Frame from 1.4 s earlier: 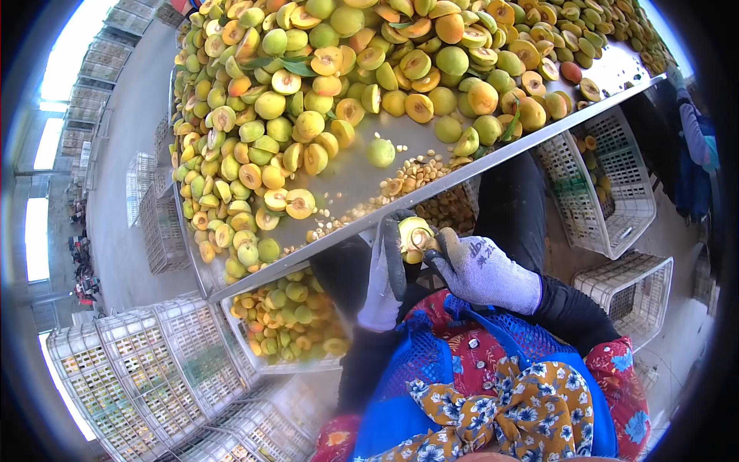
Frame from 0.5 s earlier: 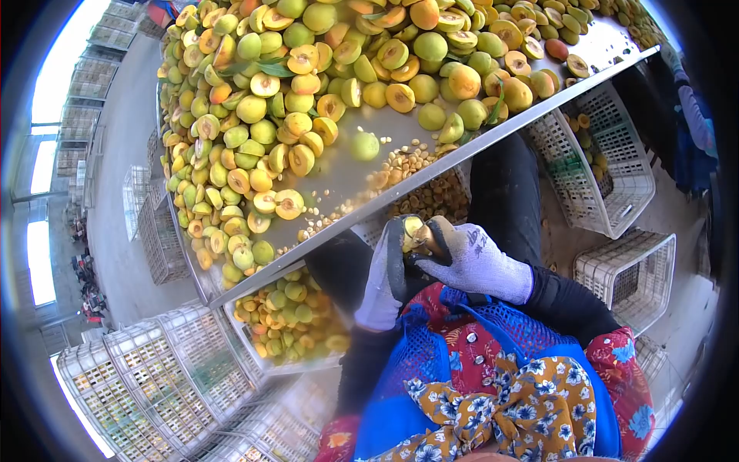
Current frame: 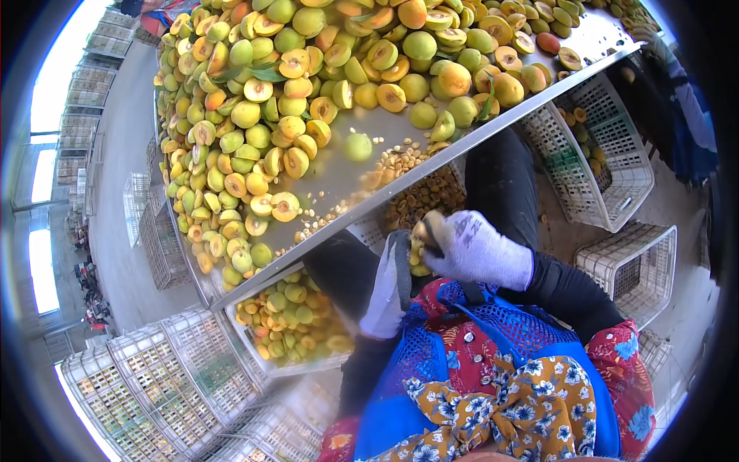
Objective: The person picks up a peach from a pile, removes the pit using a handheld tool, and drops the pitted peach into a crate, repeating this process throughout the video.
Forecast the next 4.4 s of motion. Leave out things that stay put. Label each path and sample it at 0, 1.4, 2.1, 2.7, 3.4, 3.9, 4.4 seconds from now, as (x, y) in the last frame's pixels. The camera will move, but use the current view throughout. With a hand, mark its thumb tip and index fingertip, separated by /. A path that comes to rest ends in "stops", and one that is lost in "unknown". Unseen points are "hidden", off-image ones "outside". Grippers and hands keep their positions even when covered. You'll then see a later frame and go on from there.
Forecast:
wooden-handled pitting tool: (423, 232) (431, 254) (452, 282) (450, 276) (436, 246) (401, 236) (397, 247)
yellow-green peach half: (417, 252) (410, 231) (405, 244) (423, 249) hidden hidden hidden
yellow peach half: (285, 207) (285, 207) (285, 207) (285, 207) (285, 207) (313, 199) (381, 237)
left hand: (434, 261)/(417, 237) (389, 225)/(407, 210) (376, 242)/(404, 227) (406, 241)/(432, 234) (269, 272)/(252, 274) (312, 199)/(304, 198) (354, 228)/(372, 220)
right hand: (428, 252)/(437, 231) (423, 251)/(425, 262) (427, 257)/(430, 283) (434, 253)/(437, 280) (425, 220)/(403, 241) (403, 250)/(402, 254) (398, 265)/(409, 249)

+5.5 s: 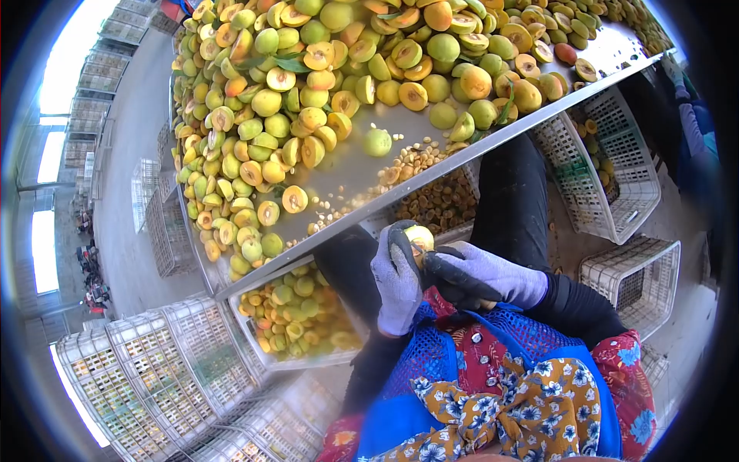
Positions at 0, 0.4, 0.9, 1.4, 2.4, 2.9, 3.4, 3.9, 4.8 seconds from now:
wooden-handled pitting tool: (445, 274) (463, 268) (455, 261) (465, 229) (543, 370) (516, 304) (440, 238) (455, 264) (474, 259)
yellow peach half: (418, 240) (435, 241) (429, 229) (377, 250) hidden hidden hidden hidden hidden
yellow-orange peach half: (294, 199) (294, 199) (294, 199) (294, 199) (340, 205) (389, 219) (422, 227) (426, 228) (451, 233)
left hand: (396, 235)/(410, 226) (414, 231)/(437, 222) (430, 225)/(432, 216) (347, 241)/(372, 236) (343, 203)/(337, 186) (354, 206)/(380, 196) (409, 222)/(419, 210) (410, 227)/(417, 213) (435, 224)/(453, 216)
right hand: (429, 260)/(434, 284) (445, 245)/(450, 273) (443, 237)/(441, 267) (459, 203)/(443, 226) (573, 378)/(508, 383) (533, 327)/(501, 316) (441, 255)/(453, 241) (441, 244)/(447, 272) (461, 236)/(468, 263)

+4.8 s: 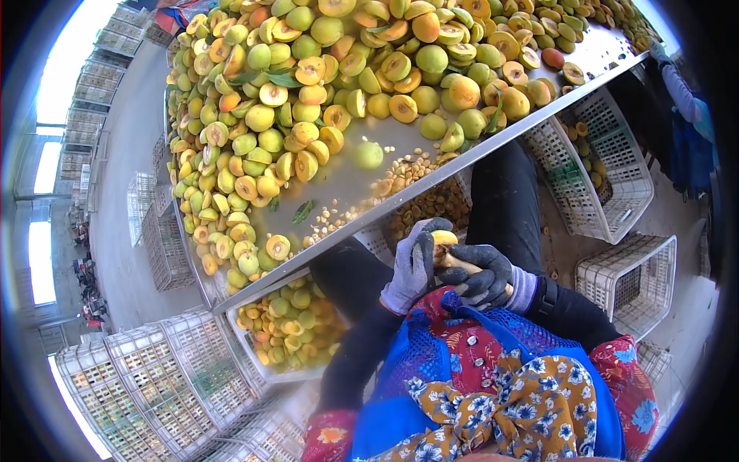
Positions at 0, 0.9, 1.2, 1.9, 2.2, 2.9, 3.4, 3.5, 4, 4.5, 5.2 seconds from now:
wooden-handled pitting tool: (466, 267) (462, 236) (451, 251) (433, 232) (427, 244) (440, 269) (447, 270) (442, 273) (436, 244) (428, 258) (437, 246)
green peach half: (368, 155) (368, 155) (368, 155) (416, 222) (413, 232) (433, 238) (438, 245) (437, 244) hidden hidden hidden
left hand: (426, 234)/(445, 225) (315, 266)/(313, 263) (354, 178)/(338, 158) (391, 198)/(419, 202) (397, 214)/(416, 215) (415, 228)/(423, 228) (419, 234)/(440, 239) (414, 232)/(434, 236) (312, 301)/(310, 298) (266, 284)/(263, 284) (311, 327)/(300, 326)
right hand: (453, 245)/(460, 271) (453, 216)/(444, 242) (443, 229)/(428, 248) (431, 253)/(442, 230) (425, 264)/(433, 247) (433, 250)/(436, 273) (442, 249)/(440, 273) (439, 251)/(434, 276) (430, 224)/(423, 245) (420, 244)/(426, 264) (421, 234)/(419, 239)

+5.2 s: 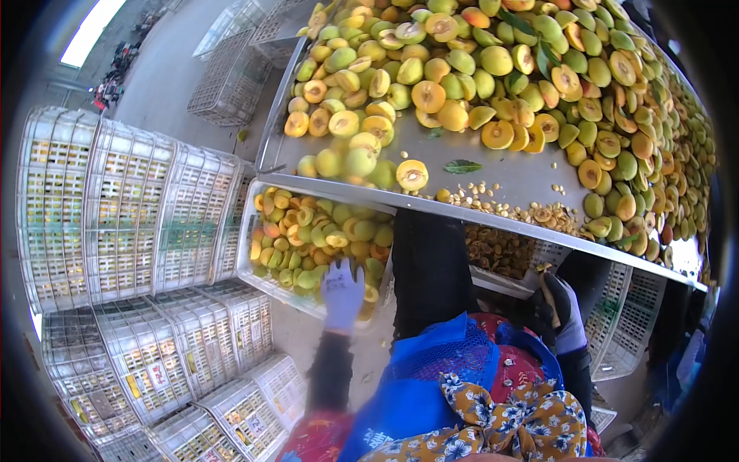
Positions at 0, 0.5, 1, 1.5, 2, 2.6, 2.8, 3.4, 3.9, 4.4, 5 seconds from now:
wooden-handled pitting tool: (548, 295) (567, 297) (568, 286) (565, 295) (566, 297) (565, 301) (564, 300) (569, 329) (569, 329) (571, 330) (561, 290)
yellow peach half: (412, 174) (457, 168) (563, 271) (559, 280) (558, 280) (558, 285) (556, 285) (560, 288) (556, 295) (570, 297) hidden
left hand: (362, 270)/(349, 259) (460, 180)/(452, 155) (564, 244)/(571, 255) (561, 265)/(563, 265) (560, 264)/(561, 266) (561, 276)/(560, 272) (557, 278)/(561, 273) (564, 282)/(565, 278) (563, 282)/(563, 285) (577, 281)/(579, 291) (468, 135)/(433, 117)
right hand: (547, 276)/(537, 277) (562, 281)/(558, 271) (562, 305)/(573, 297) (559, 312)/(560, 301) (564, 306)/(562, 302) (564, 311)/(556, 311) (562, 313)/(553, 311) (574, 310)/(558, 327) (572, 306)/(564, 329) (573, 308)/(566, 331) (565, 289)/(556, 269)

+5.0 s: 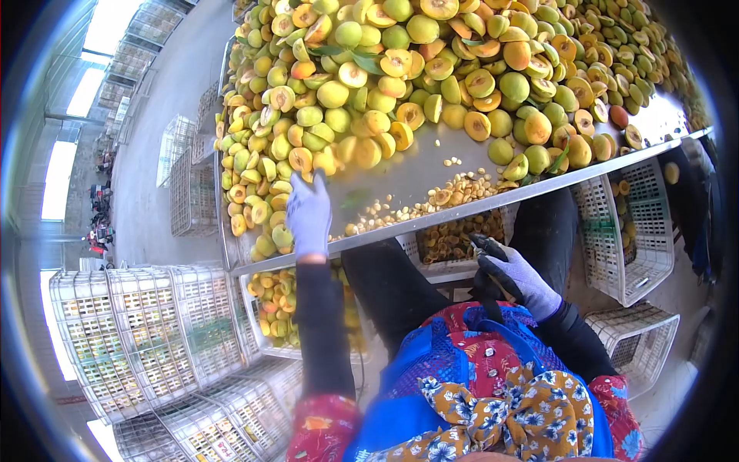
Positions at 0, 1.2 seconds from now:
wooden-handled pitting tool: (485, 259) (490, 285)
orange-fleshed peach half: (300, 159) (462, 251)
left hand: (322, 180)/(297, 182) (445, 238)/(462, 232)
right hand: (483, 258)/(474, 240) (481, 259)/(477, 291)

